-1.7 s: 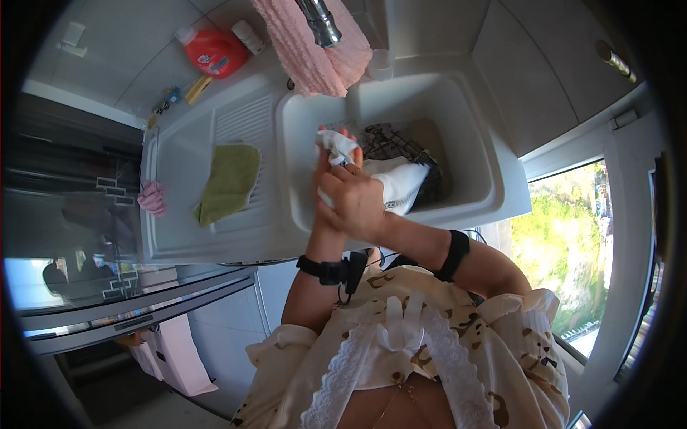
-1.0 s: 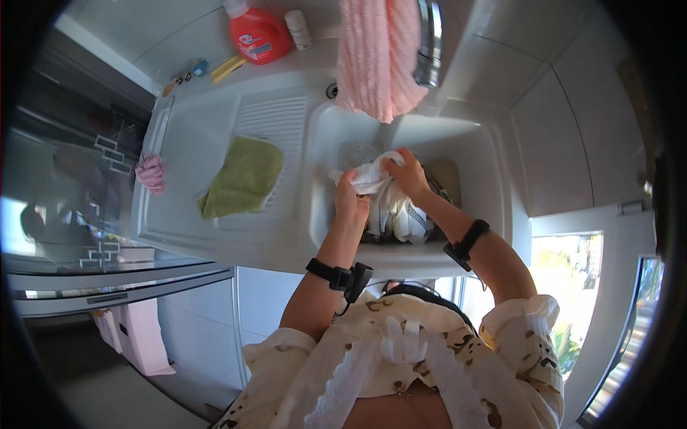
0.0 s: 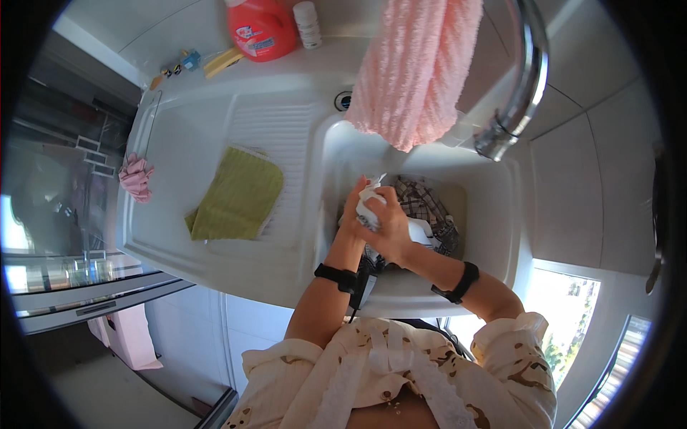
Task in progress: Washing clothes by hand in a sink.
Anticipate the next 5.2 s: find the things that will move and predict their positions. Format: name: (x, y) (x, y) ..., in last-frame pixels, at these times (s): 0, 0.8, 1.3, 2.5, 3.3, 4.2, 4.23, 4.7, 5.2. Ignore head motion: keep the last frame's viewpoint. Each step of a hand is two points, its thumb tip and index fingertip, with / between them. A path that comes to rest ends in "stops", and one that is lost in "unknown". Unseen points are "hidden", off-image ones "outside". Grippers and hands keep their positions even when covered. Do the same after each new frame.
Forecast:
white garment with black patterned trim: (384, 220) (370, 222) (384, 214) (377, 214) (385, 216) (366, 216) (365, 216) (363, 208) (384, 216)
left hand: (359, 174)/(374, 183) (346, 187)/(349, 187) (350, 178)/(367, 188) (359, 173)/(376, 179) (362, 182)/(374, 177) (346, 191)/(343, 194) (347, 193)/(344, 196) (339, 180)/(350, 180) (362, 189)/(373, 183)
right hand: (364, 215)/(367, 200) (366, 193)/(367, 175) (352, 221)/(354, 201) (358, 224)/(361, 198) (375, 184)/(385, 173) (363, 188)/(365, 173) (362, 192)/(362, 177) (364, 208)/(361, 182) (360, 192)/(366, 182)

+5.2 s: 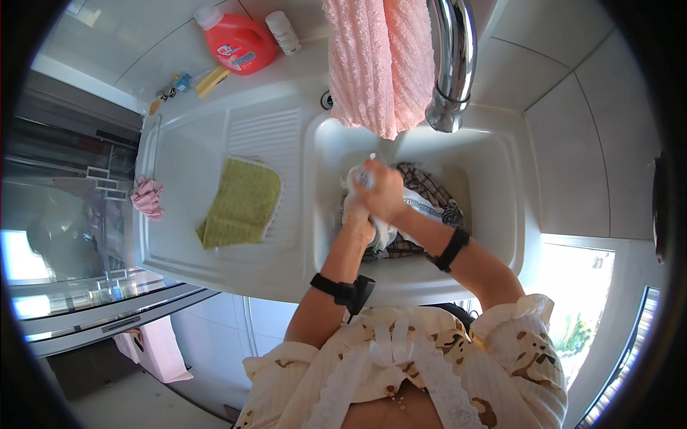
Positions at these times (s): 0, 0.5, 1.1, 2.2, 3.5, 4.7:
white garment with black patterned trim: (380, 206) (368, 206) (372, 205) (384, 201) (398, 196) (386, 207)
left hand: (356, 182)/(366, 175) (341, 186)/(339, 190) (343, 172)/(361, 173) (354, 183)/(349, 183) (355, 187)/(336, 150) (344, 176)/(352, 165)
right hand: (352, 186)/(357, 175) (362, 183)/(363, 161) (347, 209)/(350, 194) (414, 192)/(413, 181) (461, 173)/(451, 169) (432, 205)/(428, 195)

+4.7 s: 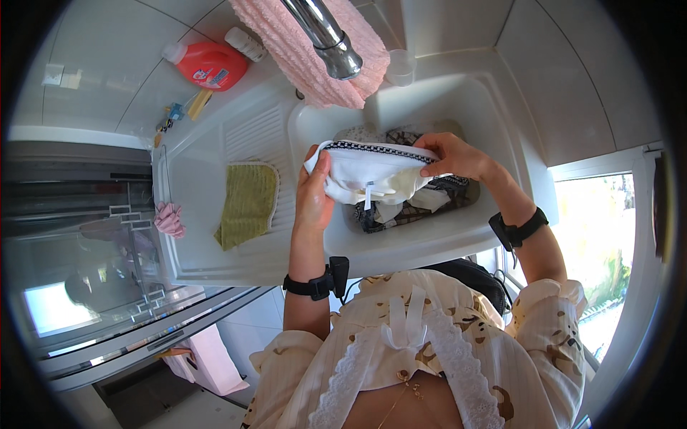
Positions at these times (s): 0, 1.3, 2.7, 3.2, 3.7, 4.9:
white garment with black patterned trim: (374, 172) (383, 175) (372, 176) (372, 175) (378, 185) (380, 175)
left hand: (323, 151)/(331, 139) (340, 159)/(357, 146) (325, 158)/(344, 146) (330, 162)/(340, 161) (338, 170)/(344, 167) (349, 152)/(352, 154)
right hand: (421, 160)/(416, 152) (348, 172)/(350, 147) (335, 164)/(333, 142) (349, 129)/(361, 118) (359, 160)/(352, 146) (365, 129)/(345, 149)

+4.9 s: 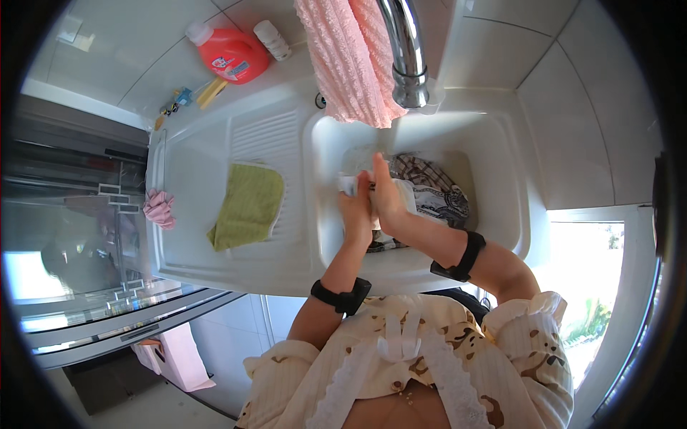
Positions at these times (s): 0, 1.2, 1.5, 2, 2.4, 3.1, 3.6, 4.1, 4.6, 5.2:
white garment with black patterned trim: (391, 198) (392, 208) (376, 192) (378, 193) (385, 205) (371, 195) (371, 194) (374, 201) (376, 200) (384, 198)
left hand: (364, 171)/(365, 173) (350, 174)/(362, 157) (359, 178)/(365, 161) (343, 178)/(361, 170) (338, 178)/(354, 181) (349, 179)/(347, 187) (349, 169)/(363, 169) (343, 174)/(350, 174) (347, 183)/(348, 187) (345, 168)/(361, 167)
right hand: (384, 151)/(358, 167) (344, 207)/(346, 181) (370, 159)/(382, 143) (365, 182)/(369, 172) (351, 202)/(359, 196) (371, 176)/(367, 157) (358, 205)/(356, 187) (359, 166)/(368, 155) (370, 172)/(369, 158) (337, 214)/(341, 200)

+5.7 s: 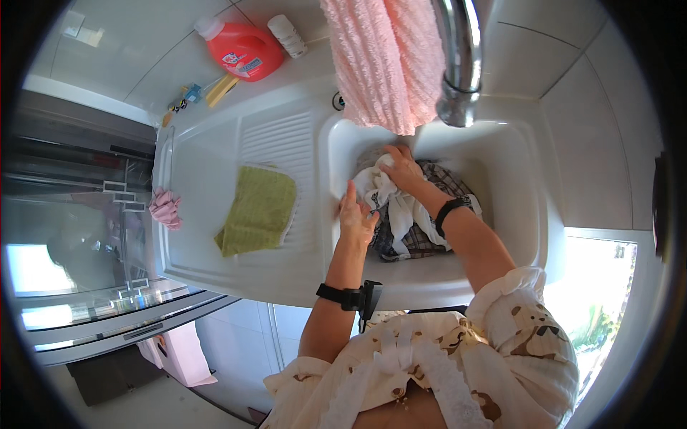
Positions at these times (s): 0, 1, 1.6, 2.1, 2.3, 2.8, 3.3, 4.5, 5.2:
white garment with black patterned trim: (392, 198) (395, 209) (387, 207) (396, 206) (400, 204) (398, 200) (406, 202) (437, 214) (419, 241)
left hand: (351, 178)/(353, 189) (362, 184)/(376, 180) (364, 184)/(359, 186) (357, 187)/(373, 182) (365, 182)/(380, 175) (371, 166)/(364, 163) (399, 172)/(404, 168) (406, 201)/(403, 202) (390, 208)/(394, 203)
right hand: (382, 168)/(385, 153) (358, 227)/(358, 207) (386, 186)/(377, 168) (356, 225)/(361, 205) (360, 218)/(364, 201) (418, 214)/(424, 194) (422, 195)/(417, 176) (468, 164)/(470, 149) (436, 201)/(415, 193)

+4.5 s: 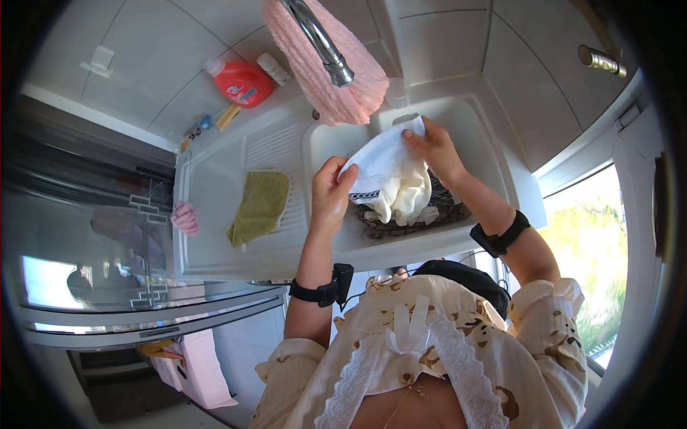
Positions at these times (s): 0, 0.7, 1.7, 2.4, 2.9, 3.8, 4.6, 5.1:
white garment with black patterned trim: (389, 174) (369, 190) (389, 190) (382, 192) (394, 181) (385, 184) (396, 179) (395, 177)
left hand: (358, 165)/(358, 167) (334, 160)/(338, 158) (341, 159)/(356, 158) (353, 164)/(351, 151) (366, 179)/(371, 184) (357, 160)/(367, 164) (383, 185)/(377, 184) (365, 162)/(376, 151)
right hand: (405, 130)/(409, 120) (378, 158)/(366, 159) (347, 157)/(358, 168) (377, 177)/(375, 166) (412, 144)/(401, 140) (396, 142)/(391, 138) (403, 142)/(398, 137) (405, 130)/(399, 127)

